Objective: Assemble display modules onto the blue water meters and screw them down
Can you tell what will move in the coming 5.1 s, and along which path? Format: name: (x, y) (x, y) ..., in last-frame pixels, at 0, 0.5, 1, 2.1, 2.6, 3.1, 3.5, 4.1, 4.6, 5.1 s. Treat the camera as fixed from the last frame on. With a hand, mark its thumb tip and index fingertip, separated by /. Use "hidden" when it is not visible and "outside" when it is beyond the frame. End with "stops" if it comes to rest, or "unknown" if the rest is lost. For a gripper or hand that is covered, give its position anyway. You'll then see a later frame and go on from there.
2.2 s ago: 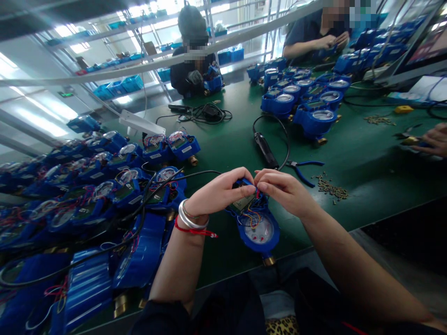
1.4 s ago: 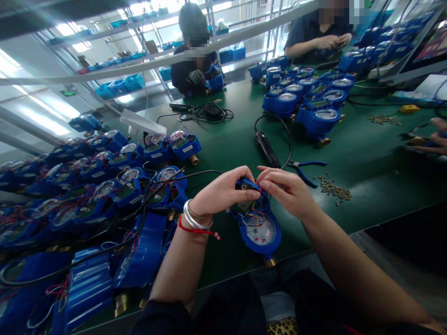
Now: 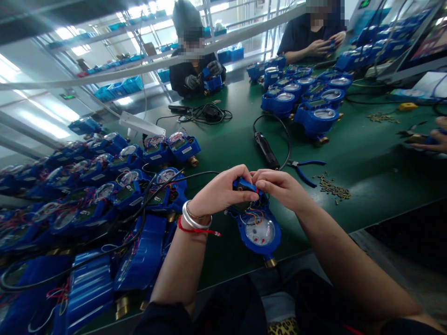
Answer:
LCD display module with wires: (244, 191) (243, 195) (243, 196) (243, 199) (241, 198) (242, 200) (244, 203) (243, 205) (249, 205) (251, 200)
left hand: (262, 198)/(252, 186) (258, 191)/(258, 183) (257, 187)/(263, 188) (254, 186)/(262, 188) (253, 186)/(255, 185) (256, 191)/(256, 189) (259, 195)/(260, 193) (259, 196)/(260, 195) (265, 193)/(262, 193) (268, 188)/(261, 189)
right hand: (256, 186)/(259, 196) (255, 180)/(254, 191) (253, 177)/(252, 189) (255, 191)/(252, 189) (262, 189)/(250, 183) (258, 196)/(253, 186) (262, 196)/(254, 191) (263, 194)/(257, 195) (296, 189)/(287, 187) (320, 203)/(310, 200)

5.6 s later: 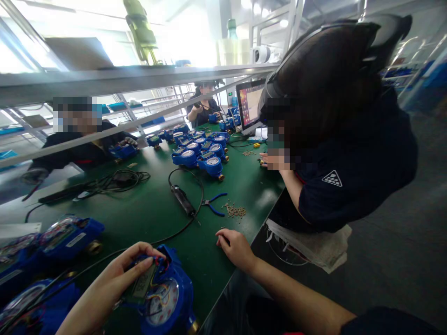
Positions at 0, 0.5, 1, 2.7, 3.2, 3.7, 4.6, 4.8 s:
LCD display module with wires: (144, 278) (149, 275) (146, 277) (142, 281) (145, 286) (145, 289) (133, 293) (137, 290)
left hand: (158, 255)/(158, 257) (162, 253)/(160, 254) (161, 255)/(160, 253) (153, 256)/(154, 257) (161, 259)/(156, 255) (157, 265)/(155, 259) (144, 279)/(144, 275) (146, 275)/(145, 271)

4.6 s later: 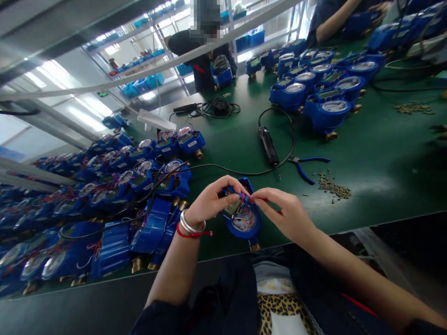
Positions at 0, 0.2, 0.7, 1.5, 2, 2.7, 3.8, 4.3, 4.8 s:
left hand: (242, 198)/(240, 194) (242, 196)/(241, 192) (244, 196)/(243, 192) (238, 189)/(236, 189) (235, 189)/(233, 189) (237, 192)/(236, 191) (234, 196)/(234, 191) stops
right hand: (257, 202)/(251, 202) (260, 197)/(255, 198) (259, 199)/(253, 197) (267, 193)/(260, 193) (297, 193)/(290, 195) (276, 194)/(271, 197) (250, 194)/(241, 191) (245, 195)/(243, 197) (234, 199)/(238, 195)

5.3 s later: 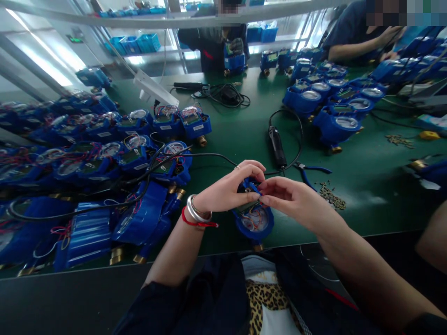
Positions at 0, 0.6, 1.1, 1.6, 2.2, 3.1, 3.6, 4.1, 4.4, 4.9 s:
LCD display module with wires: (249, 192) (258, 188) (261, 192) (259, 191) (258, 193) (257, 196) (256, 196) (255, 196) (253, 195) (255, 191)
left hand: (264, 200)/(268, 184) (261, 171)/(259, 152) (269, 205)/(277, 183) (268, 203)/(270, 180) (263, 205)/(267, 182) (272, 207)/(261, 177) (273, 207)/(259, 178) (275, 209)/(258, 177) (273, 205)/(255, 176) (266, 198)/(251, 173)
right hand: (261, 200)/(259, 192) (271, 192)/(267, 189) (271, 197)/(268, 187) (271, 196)/(266, 188) (271, 203)/(268, 188) (272, 198)/(276, 194) (272, 198)/(272, 193) (272, 197)/(270, 201) (273, 196)/(269, 199) (275, 196)/(270, 197)

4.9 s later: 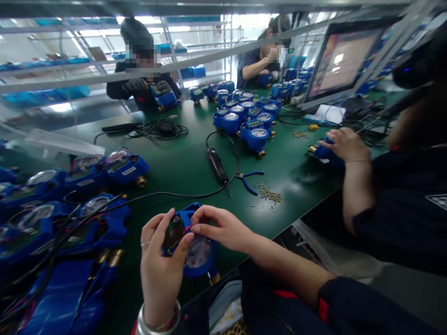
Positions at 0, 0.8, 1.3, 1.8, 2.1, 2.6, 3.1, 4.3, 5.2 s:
left hand: (192, 231)/(174, 211) (201, 243)/(175, 219) (200, 242)/(173, 219) (192, 243)/(185, 234) (191, 241)/(188, 237) (187, 240)/(183, 236) (188, 240)/(184, 237) (182, 239)/(170, 219) (187, 237)/(179, 224)
right hand: (192, 229)/(195, 229) (193, 233)/(199, 234) (193, 233)/(197, 242) (193, 230)/(196, 238) (192, 230)/(196, 239) (189, 229)/(186, 238) stops

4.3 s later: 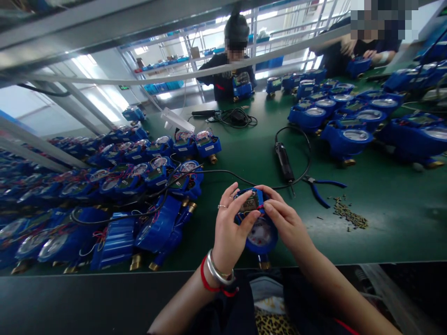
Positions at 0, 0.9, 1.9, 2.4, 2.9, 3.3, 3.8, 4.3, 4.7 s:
LCD display module with wires: (249, 202) (250, 205) (261, 208) (260, 208) (256, 208) (241, 201) (247, 202) (241, 202) (237, 199)
left hand: (258, 213)/(250, 192) (261, 214)/(259, 199) (266, 220)/(268, 193) (267, 218)/(263, 187) (264, 215)/(252, 181) (251, 204)/(237, 179) (259, 208)/(242, 179) (249, 202)/(233, 180) (246, 201)/(231, 179)
right hand: (265, 206)/(258, 215) (265, 215)/(259, 218) (263, 221)/(256, 190) (265, 217)/(258, 190) (273, 205)/(261, 191) (262, 215)/(259, 204) (263, 213)/(257, 213) (264, 223)/(255, 206) (257, 213)/(250, 211)

